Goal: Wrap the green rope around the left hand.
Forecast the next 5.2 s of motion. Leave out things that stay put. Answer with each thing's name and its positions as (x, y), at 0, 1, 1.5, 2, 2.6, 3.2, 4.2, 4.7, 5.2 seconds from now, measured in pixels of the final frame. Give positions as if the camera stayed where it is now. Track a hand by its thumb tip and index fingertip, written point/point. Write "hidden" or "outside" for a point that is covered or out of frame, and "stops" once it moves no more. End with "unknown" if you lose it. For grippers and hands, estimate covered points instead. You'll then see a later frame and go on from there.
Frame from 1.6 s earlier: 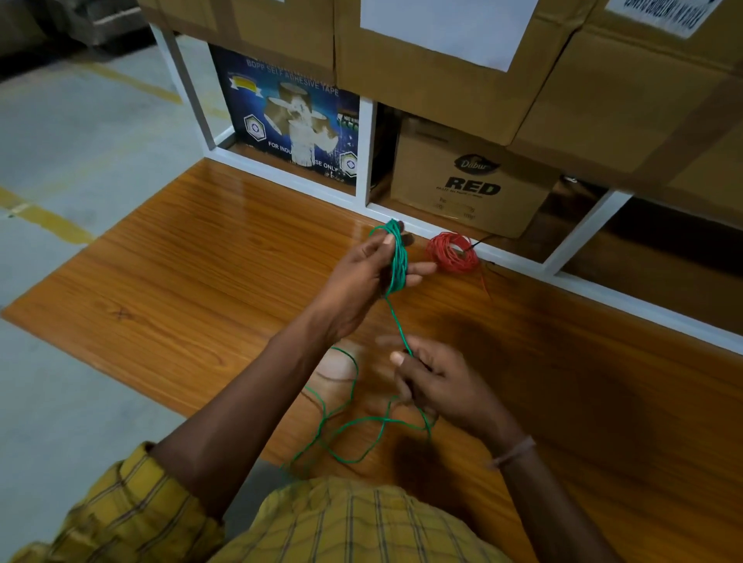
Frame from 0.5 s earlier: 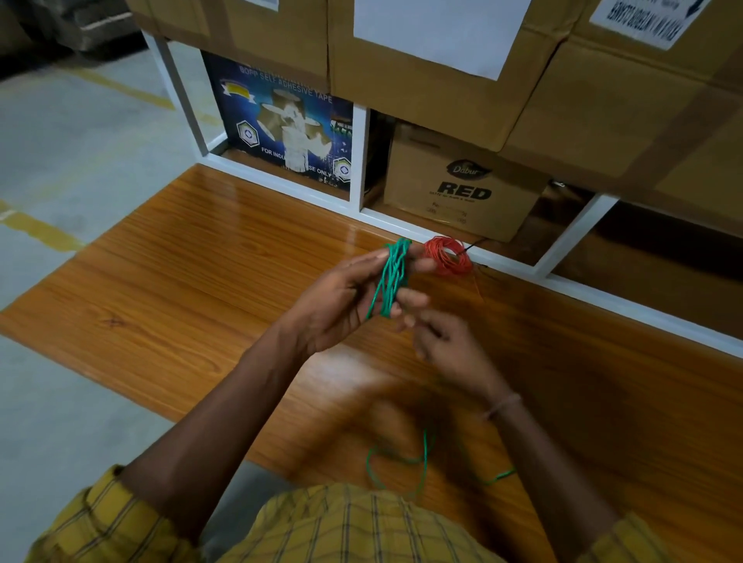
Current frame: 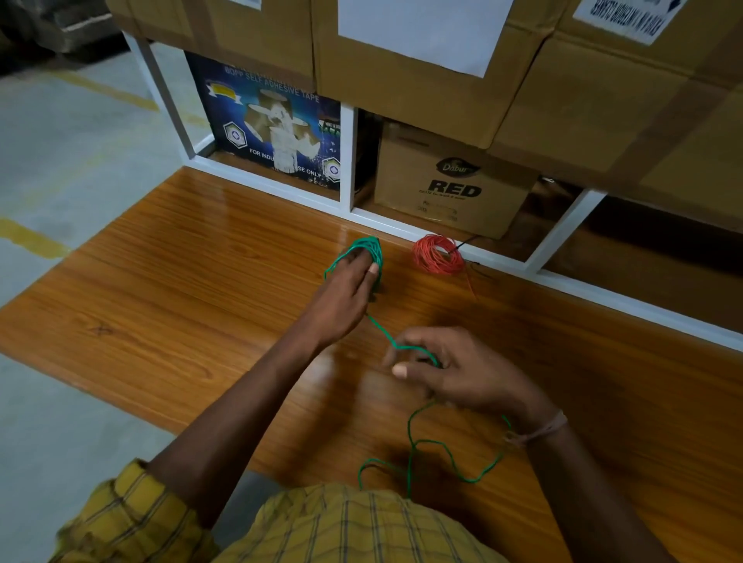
green rope: (370, 262) (378, 271) (387, 320) (404, 282) (386, 280) (400, 307) (393, 321) (413, 291) (391, 279)
left hand: (382, 266)/(378, 280) (374, 261)/(393, 253) (391, 309)/(401, 326) (403, 264)/(437, 265) (391, 274)/(399, 274) (401, 289)/(431, 294) (396, 313)/(408, 323) (407, 273)/(445, 272) (398, 283)/(391, 301)
right hand: (398, 365)/(389, 363) (377, 363)/(365, 369) (444, 304)/(441, 305) (394, 325)/(383, 339) (414, 338)/(414, 352) (428, 281)/(419, 283) (456, 272)/(450, 268) (417, 316)/(409, 320) (403, 342)/(417, 352)

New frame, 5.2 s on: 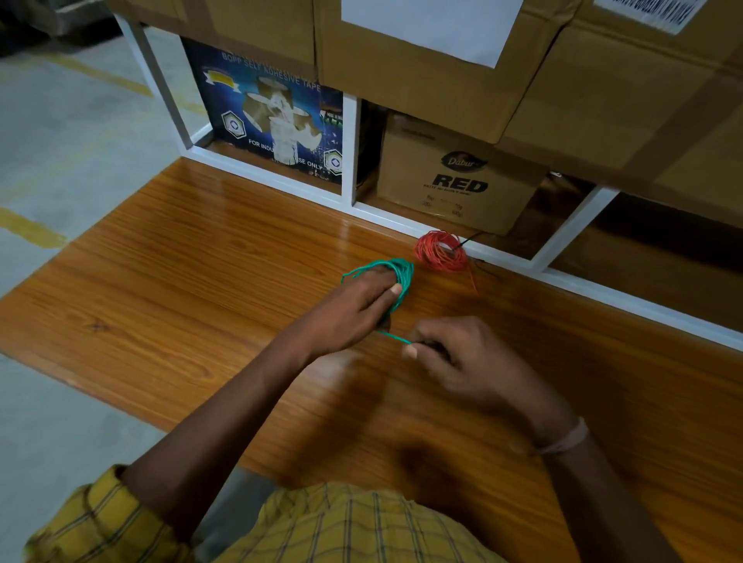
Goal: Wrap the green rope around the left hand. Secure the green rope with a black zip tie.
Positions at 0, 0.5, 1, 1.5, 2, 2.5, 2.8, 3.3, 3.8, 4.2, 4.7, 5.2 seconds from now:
green rope: (395, 281) (396, 322) (383, 320) (391, 312) (400, 308) (399, 302) (397, 294) (397, 288) (394, 295) (399, 302) (402, 298) (404, 297)
black zip tie: (483, 270) (483, 270) (483, 270) (483, 270) (483, 270) (483, 270) (486, 267) (482, 272) (411, 288) (404, 293) (408, 282) (413, 270)
left hand: (402, 286)/(394, 303) (385, 298)/(387, 325) (386, 273)/(377, 302) (402, 269)/(391, 294) (410, 274)/(404, 283) (397, 271)/(393, 277) (393, 265)/(388, 269) (390, 262)/(383, 268) (387, 263)/(379, 268) (395, 265)/(390, 274) (394, 266)/(392, 272) (395, 265)/(399, 265)
right hand: (406, 347)/(421, 357) (428, 311)/(435, 302) (421, 318)/(418, 309) (422, 302)/(422, 300) (428, 291)/(428, 289) (449, 277)/(443, 269) (491, 276)/(492, 271) (487, 277)/(484, 279) (434, 291)/(424, 285) (408, 299)/(415, 278) (421, 285)/(424, 285) (423, 286)/(420, 285)

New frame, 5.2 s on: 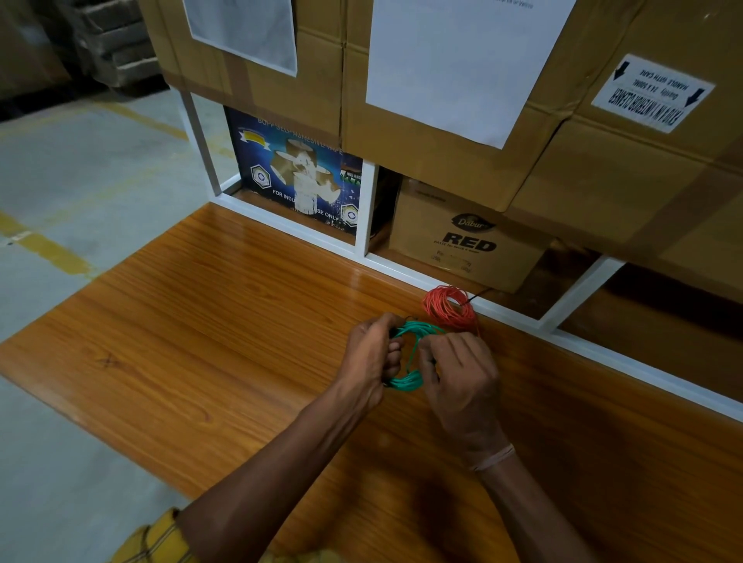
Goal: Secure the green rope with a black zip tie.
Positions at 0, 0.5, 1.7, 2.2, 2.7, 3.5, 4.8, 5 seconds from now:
green rope: (410, 355) (416, 352) (409, 367) (413, 363) (417, 360) (420, 365) (425, 370) (426, 372)
black zip tie: (419, 331) (425, 320) (421, 328) (429, 326) (433, 324) (435, 328) (446, 334) (454, 338)
left hand: (403, 323)/(406, 323) (413, 314)/(414, 325) (412, 333)/(417, 335) (416, 330)/(419, 332) (419, 329)/(424, 327) (426, 333)/(426, 336) (428, 338)/(435, 340) (431, 343)/(438, 341)
right hand: (429, 347)/(426, 344) (439, 322)/(474, 302) (437, 338)/(433, 321) (446, 337)/(446, 328) (451, 338)/(451, 330) (449, 343)/(448, 334) (456, 343)/(461, 334) (456, 345)/(472, 336)

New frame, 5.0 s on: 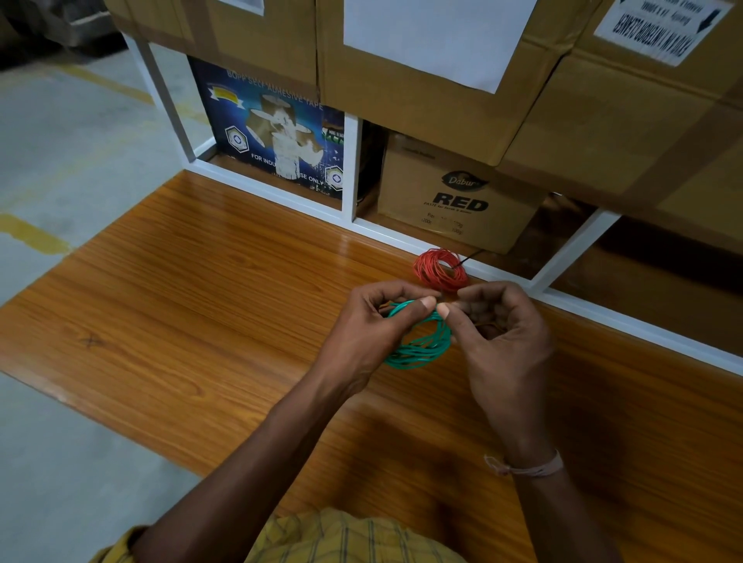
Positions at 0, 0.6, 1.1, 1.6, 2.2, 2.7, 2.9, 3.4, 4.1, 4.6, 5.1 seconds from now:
green rope: (418, 334) (411, 339) (397, 347) (391, 350) (400, 349) (410, 351) (414, 336) (496, 287) (505, 320) (580, 343) (580, 335)
red rope coil: (440, 269) (440, 269) (440, 269) (440, 269) (440, 269) (440, 269) (440, 269) (449, 266) (454, 279) (508, 315) (508, 307)
black zip tie: (446, 298) (434, 306) (428, 313) (418, 306) (428, 311) (429, 310) (424, 302) (511, 270) (536, 312) (574, 322) (612, 331)
left hand: (423, 305)/(429, 303) (421, 309)/(427, 308) (419, 318)/(414, 324) (407, 318)/(406, 324) (420, 318)/(419, 325) (422, 311)/(420, 321) (418, 301)/(417, 311) (442, 270)/(438, 262) (465, 312)/(459, 278) (513, 359)/(509, 311) (523, 352)/(506, 304)
right hand: (448, 306)/(464, 296) (449, 309)/(438, 297) (431, 310)/(428, 314) (433, 294)/(426, 296) (432, 300)/(437, 311) (445, 296)/(437, 299) (443, 324)/(450, 317) (516, 286)/(529, 287) (506, 339)/(504, 310) (567, 364)/(580, 331) (566, 362)/(571, 325)

